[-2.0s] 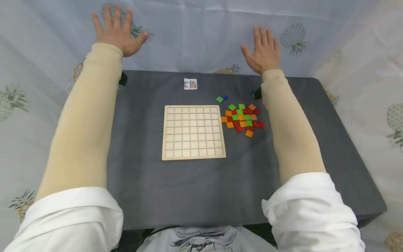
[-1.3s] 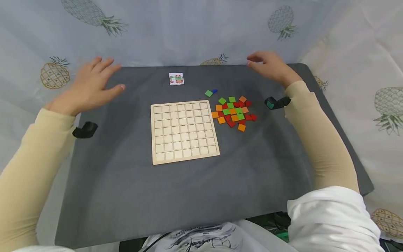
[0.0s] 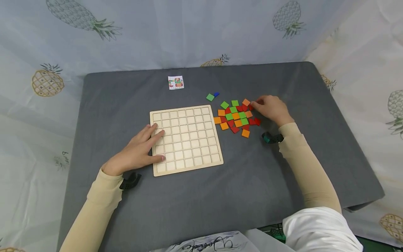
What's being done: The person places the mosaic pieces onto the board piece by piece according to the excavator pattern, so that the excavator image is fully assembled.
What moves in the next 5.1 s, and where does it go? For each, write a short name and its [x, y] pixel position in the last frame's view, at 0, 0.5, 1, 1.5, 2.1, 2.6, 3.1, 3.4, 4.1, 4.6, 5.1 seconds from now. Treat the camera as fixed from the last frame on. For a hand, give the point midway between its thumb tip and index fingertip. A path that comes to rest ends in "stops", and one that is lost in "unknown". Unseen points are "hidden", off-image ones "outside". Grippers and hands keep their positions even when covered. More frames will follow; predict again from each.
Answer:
red quarter-circle tile: [251, 107] [252, 104] [253, 100] [220, 97] [201, 106] [197, 114] [197, 119] stops
right hand: [254, 103] [253, 107] [254, 99] [222, 93] [201, 104] [197, 112] [195, 116] [195, 117] [194, 117] [207, 103] [227, 96]

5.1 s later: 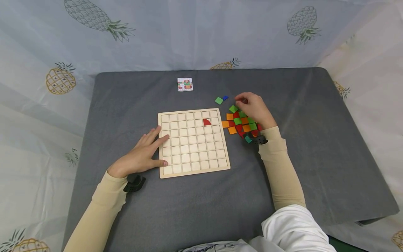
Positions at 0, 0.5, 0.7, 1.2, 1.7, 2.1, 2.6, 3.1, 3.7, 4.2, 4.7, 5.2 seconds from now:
salmon-orange square tile: [255, 107] [255, 107] [255, 107] [254, 106] [237, 99] [216, 108] [199, 117] [197, 121] stops
right hand: [237, 100] [254, 100] [256, 104] [256, 104] [239, 98] [217, 108] [200, 115] [197, 119] [197, 120] [196, 122] [202, 114] [218, 106]

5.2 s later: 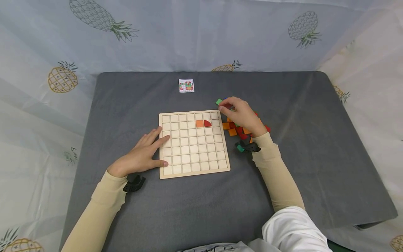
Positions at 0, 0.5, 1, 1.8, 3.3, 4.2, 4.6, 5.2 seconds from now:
red quarter-circle tile: [237, 117] [237, 117] [236, 117] [234, 113] [223, 101] [194, 113] [191, 121] [192, 125]
right hand: [220, 108] [233, 105] [237, 115] [237, 111] [227, 99] [196, 111] [191, 118] [192, 122]

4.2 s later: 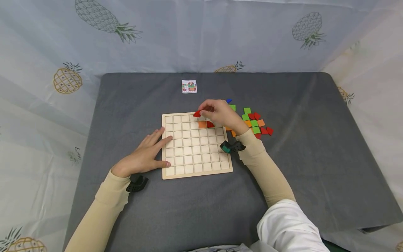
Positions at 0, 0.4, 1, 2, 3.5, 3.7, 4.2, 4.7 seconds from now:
red quarter-circle tile: [197, 114] [194, 122] [195, 126] stops
right hand: [199, 112] [194, 119] [195, 123] [208, 108] [235, 102] [234, 104] [233, 107] [232, 108]

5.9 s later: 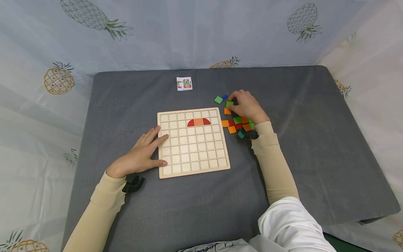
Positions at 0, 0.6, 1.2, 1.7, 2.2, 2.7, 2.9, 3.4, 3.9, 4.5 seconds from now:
green square tile: [229, 104] [219, 106] [211, 123] [208, 129] stops
right hand: [229, 104] [221, 105] [210, 122] [207, 127] [207, 127] [207, 127] [207, 128] [215, 109] [220, 102] [220, 105]

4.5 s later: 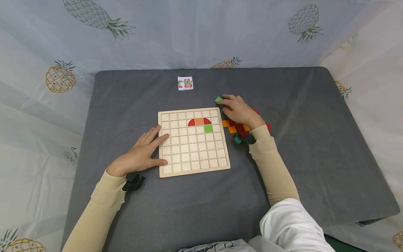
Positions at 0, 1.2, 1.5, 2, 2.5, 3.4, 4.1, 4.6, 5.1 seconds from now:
green square tile: hidden [241, 105] [229, 105] [211, 125] [210, 133] [210, 137] stops
right hand: [221, 105] [240, 105] [229, 105] [213, 124] [211, 133] [210, 136] [226, 112] [240, 108] [240, 101]

